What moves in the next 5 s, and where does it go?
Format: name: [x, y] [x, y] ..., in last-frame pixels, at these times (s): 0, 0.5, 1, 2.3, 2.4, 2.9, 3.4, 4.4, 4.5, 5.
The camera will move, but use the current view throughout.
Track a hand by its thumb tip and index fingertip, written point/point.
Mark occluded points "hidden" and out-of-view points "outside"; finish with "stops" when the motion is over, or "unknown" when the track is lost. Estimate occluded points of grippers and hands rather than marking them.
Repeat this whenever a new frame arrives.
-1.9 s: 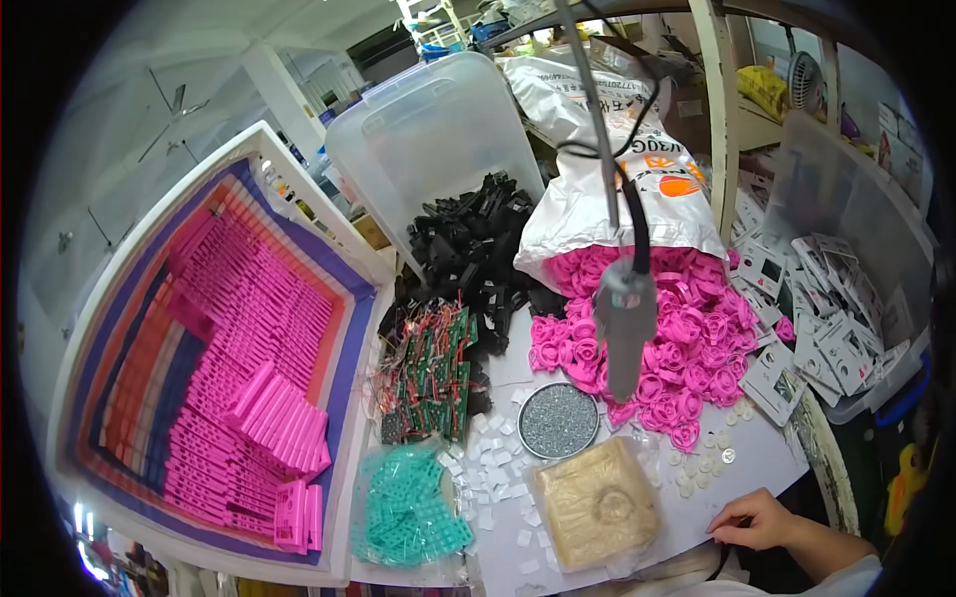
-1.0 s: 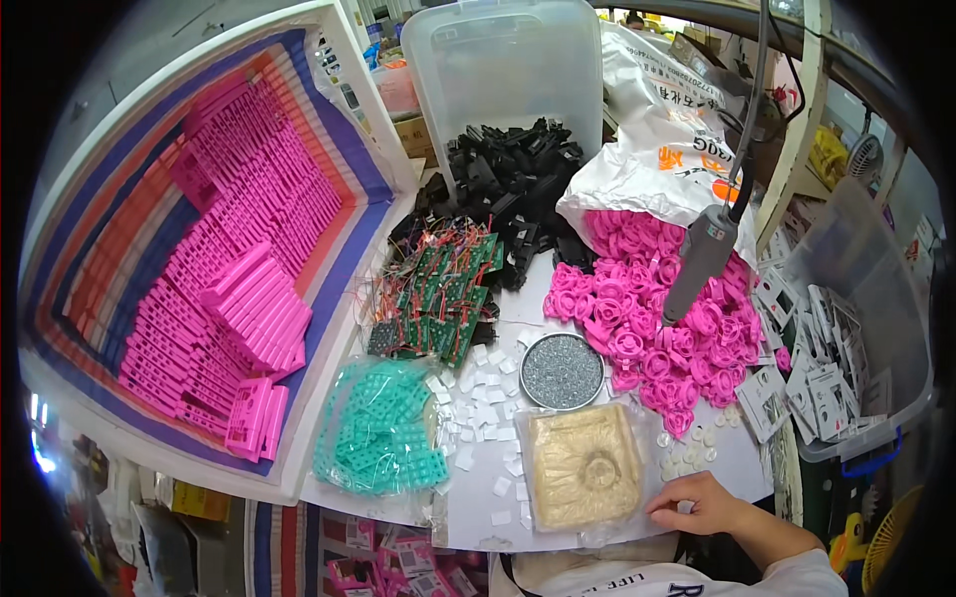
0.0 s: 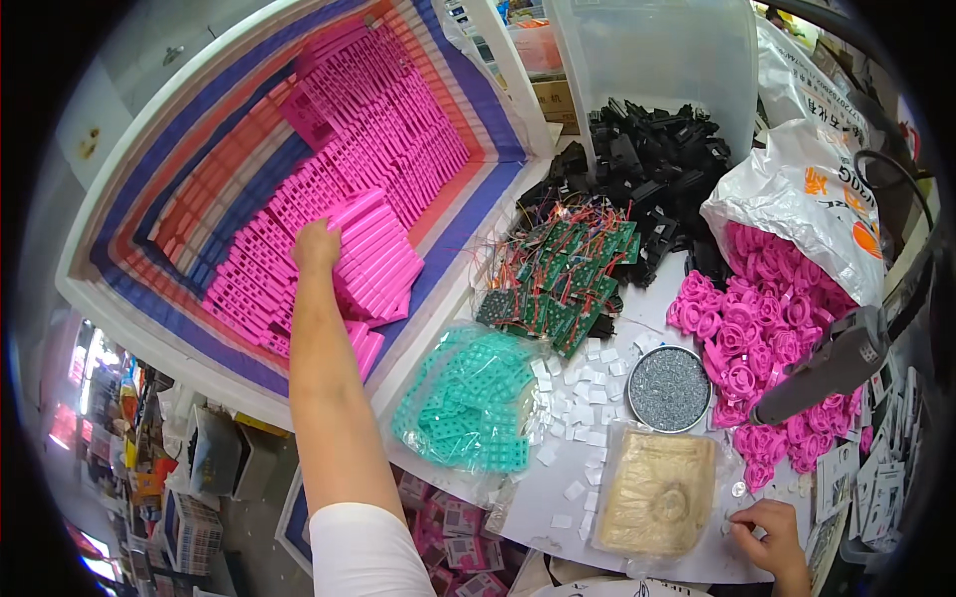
pink plastic toy door panel: [345, 213] [605, 396] [595, 427] [589, 457] [591, 464] [656, 515] [651, 490] [658, 522] [669, 513] [672, 522]
pink plastic dial wheel: hidden hidden [744, 379] [673, 502] stops
white printed faceplate: [835, 481] [835, 481] [835, 481] [835, 481] [835, 481] [835, 481] [870, 466] [681, 488] [687, 491] [659, 504]
left hand: [345, 222]/[325, 217] [569, 467]/[561, 451] [576, 494]/[566, 479] [579, 522]/[573, 506] [586, 529]/[578, 512] [623, 516]/[615, 469] [614, 497]/[588, 442] [618, 505]/[617, 465] [621, 508]/[603, 450] [613, 479]/[630, 435]
right hand: [735, 531]/[735, 525] [647, 530]/[647, 490] [742, 395]/[740, 371] [683, 495]/[690, 486] [680, 495]/[688, 475] [680, 540]/[678, 503] [868, 490]/[881, 475] [705, 525]/[714, 489] [693, 528]/[699, 493] [669, 531]/[669, 492]

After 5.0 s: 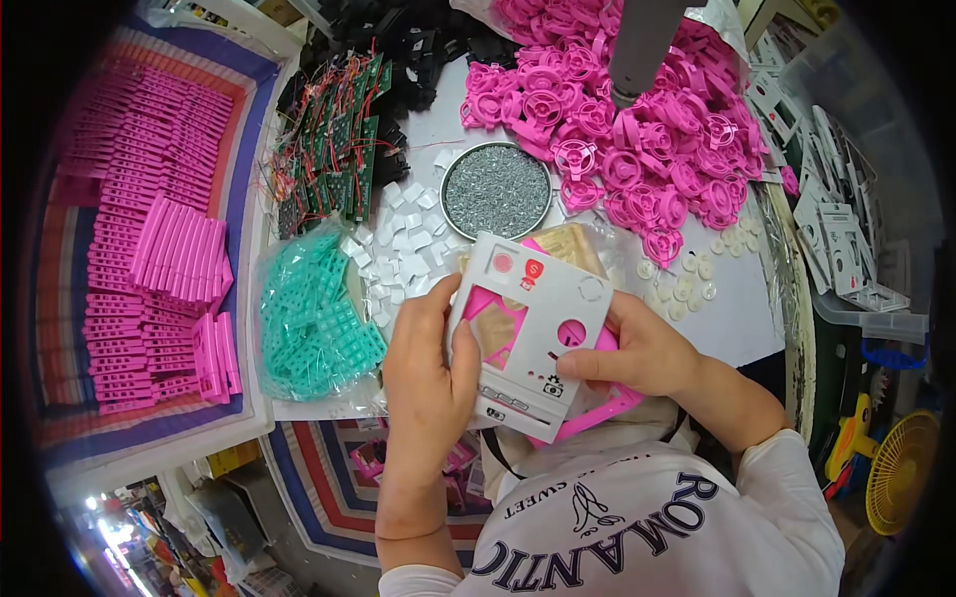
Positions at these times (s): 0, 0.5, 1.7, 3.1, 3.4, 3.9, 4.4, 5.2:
pink plastic toy door panel: [556, 351] [525, 319] [502, 324] [498, 344] [501, 353] [500, 358] [498, 343] [517, 296]
white printed faceplate: [526, 334] [507, 353] [485, 353] [483, 380] [485, 382] [485, 390] [497, 365] [518, 314]
left hand: [457, 330]/[444, 271] [513, 380]/[426, 327] [493, 378]/[411, 332] [462, 340]/[435, 319] [469, 342]/[445, 327] [467, 343]/[437, 314] [401, 319]/[438, 320] [450, 346]/[472, 331]
right hand: [559, 363]/[540, 313] [569, 318]/[536, 320] [542, 402]/[522, 304] [558, 436]/[530, 363] [563, 445]/[529, 367] [561, 444]/[525, 364] [578, 417]/[556, 342] [596, 362]/[578, 301]

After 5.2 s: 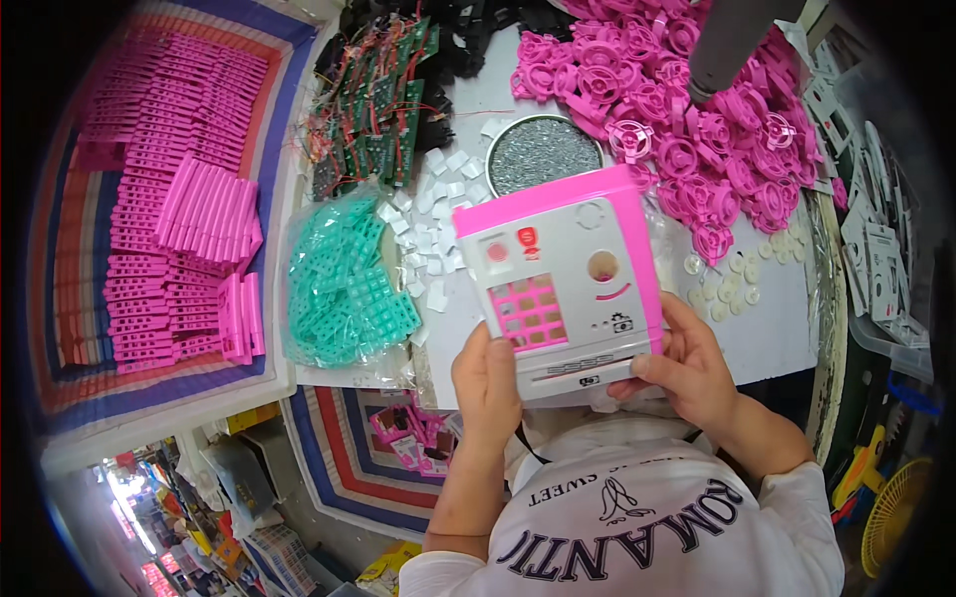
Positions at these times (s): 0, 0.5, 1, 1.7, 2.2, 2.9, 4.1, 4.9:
pink plastic toy door panel: [559, 279] [561, 265] [581, 303] [580, 291] [584, 288] [576, 290] [592, 296] [574, 285]
white printed faceplate: [559, 298] [570, 298] [573, 258] [574, 247] [581, 242] [562, 246] hidden [558, 247]
small white plastic disc: hidden hidden hidden hidden [675, 243] [612, 307] stops
gray electric screwdriver: [733, 42] [733, 42] [733, 42] [733, 42] [733, 42] [733, 42] [768, 82] [781, 294]
left hand: [484, 326]/[508, 311] [460, 288]/[468, 269] [522, 381]/[543, 346] [587, 373]/[595, 326] [590, 365]/[602, 321] [568, 360]/[566, 334] [589, 251]/[572, 256] [612, 349]/[609, 318]
right hand: [634, 357]/[621, 291] [630, 331]/[612, 292] [648, 336]/[624, 273] [709, 266]/[702, 249] [681, 266]/[673, 245] [626, 308]/[630, 291] [717, 137]/[657, 65] [714, 375]/[691, 289]

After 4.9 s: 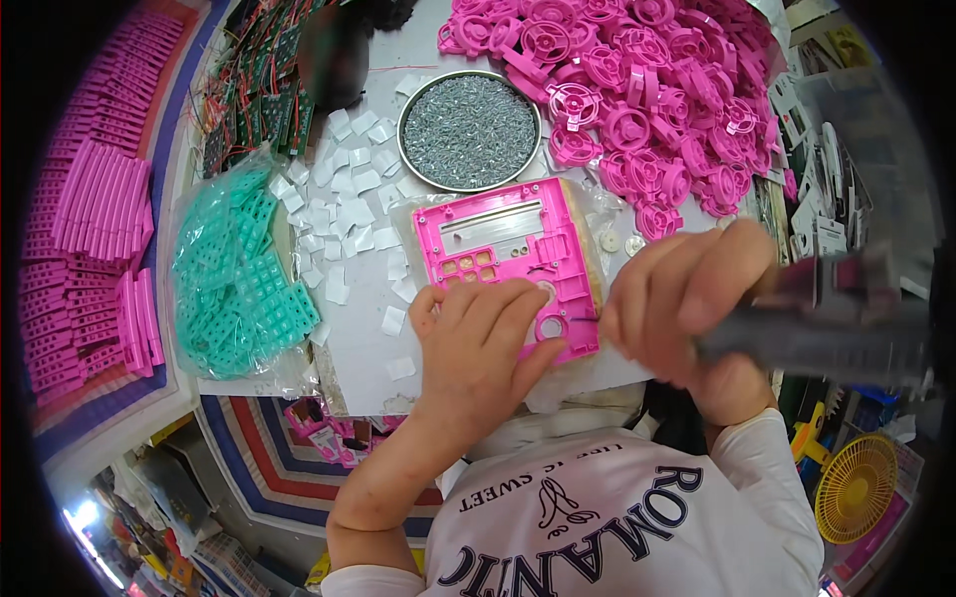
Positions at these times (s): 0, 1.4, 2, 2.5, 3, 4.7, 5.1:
gray electric screwdriver: [814, 325] [711, 309] [824, 142] outside stops
teal rubber keypad: hidden hidden [289, 308] [318, 285] [481, 359] hidden hidden
left hand: [549, 344]/[547, 310] [518, 333]/[530, 315] [298, 315]/[287, 286] [274, 278]/[262, 272] [461, 357]/[445, 339] [214, 167]/[209, 162] [246, 140]/[220, 158]
right hand: [730, 421]/[692, 302] [542, 324]/[564, 303] [757, 201]/[713, 108] [695, 209]/[796, 100] [515, 376]/[504, 362] [494, 396]/[466, 287] [494, 393]/[466, 287]

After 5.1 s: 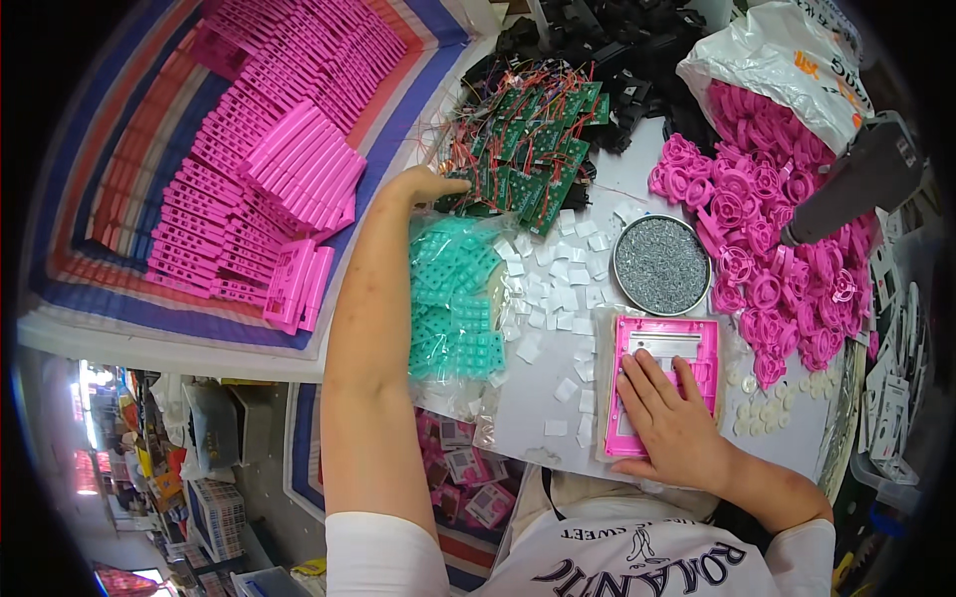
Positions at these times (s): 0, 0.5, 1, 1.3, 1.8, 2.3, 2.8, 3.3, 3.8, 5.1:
brown and green circuit board with wires: [453, 191] [414, 133] [494, 222] [609, 387] [603, 400] [597, 474] [557, 430] [605, 448] [659, 500] [646, 381]
left hand: [470, 191]/[433, 192] [398, 102]/[393, 112] [433, 208]/[470, 179] [587, 387]/[610, 361] [596, 412]/[607, 390] [608, 464]/[621, 424] [546, 438]/[572, 413] [597, 456]/[618, 437] [644, 506]/[658, 485] [631, 467]/[629, 400]
right hand: [616, 467]/[628, 381] [619, 462]/[627, 380] [669, 423]/[669, 374] [684, 385]/[665, 360] [674, 396]/[671, 399] [623, 424]/[639, 436] [771, 558]/[744, 518] [659, 456]/[658, 457] [662, 508]/[659, 470] [671, 354]/[682, 310]

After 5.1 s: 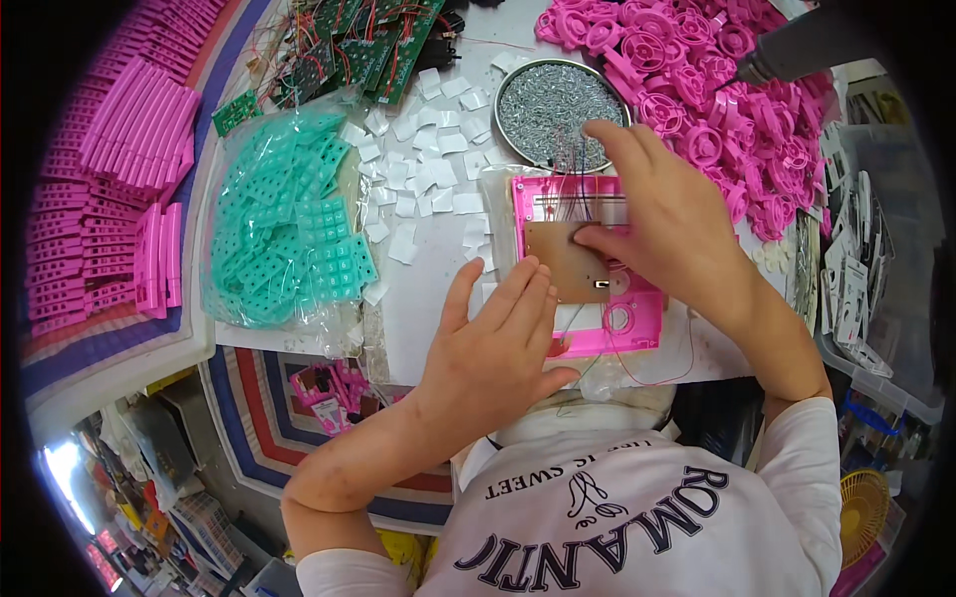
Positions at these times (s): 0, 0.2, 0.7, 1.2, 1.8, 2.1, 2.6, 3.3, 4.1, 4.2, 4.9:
gray electric screwdriver: [814, 42] [814, 42] [814, 42] [814, 42] [827, 47] [873, 259] [851, 328] [779, 212] [830, 263] [820, 255] [750, 339]
left hand: [568, 374]/[547, 290] [567, 380]/[549, 291] [532, 383]/[533, 302] [525, 121]/[521, 114] [547, 131]/[523, 128] [586, 320]/[590, 304] [598, 342]/[593, 329] [569, 311]/[559, 312] [574, 211]/[566, 191] [557, 173]/[547, 155] [547, 91]/[517, 95]
right hand: [595, 223]/[602, 164] [574, 343]/[564, 265] [564, 349]/[558, 265] [554, 355]/[556, 271] [812, 6]/outside [776, 267]/[774, 193] [780, 414]/[796, 305] [599, 232]/[627, 195] [713, 336]/[710, 244] [697, 326]/[697, 239] [566, 331]/[589, 314]

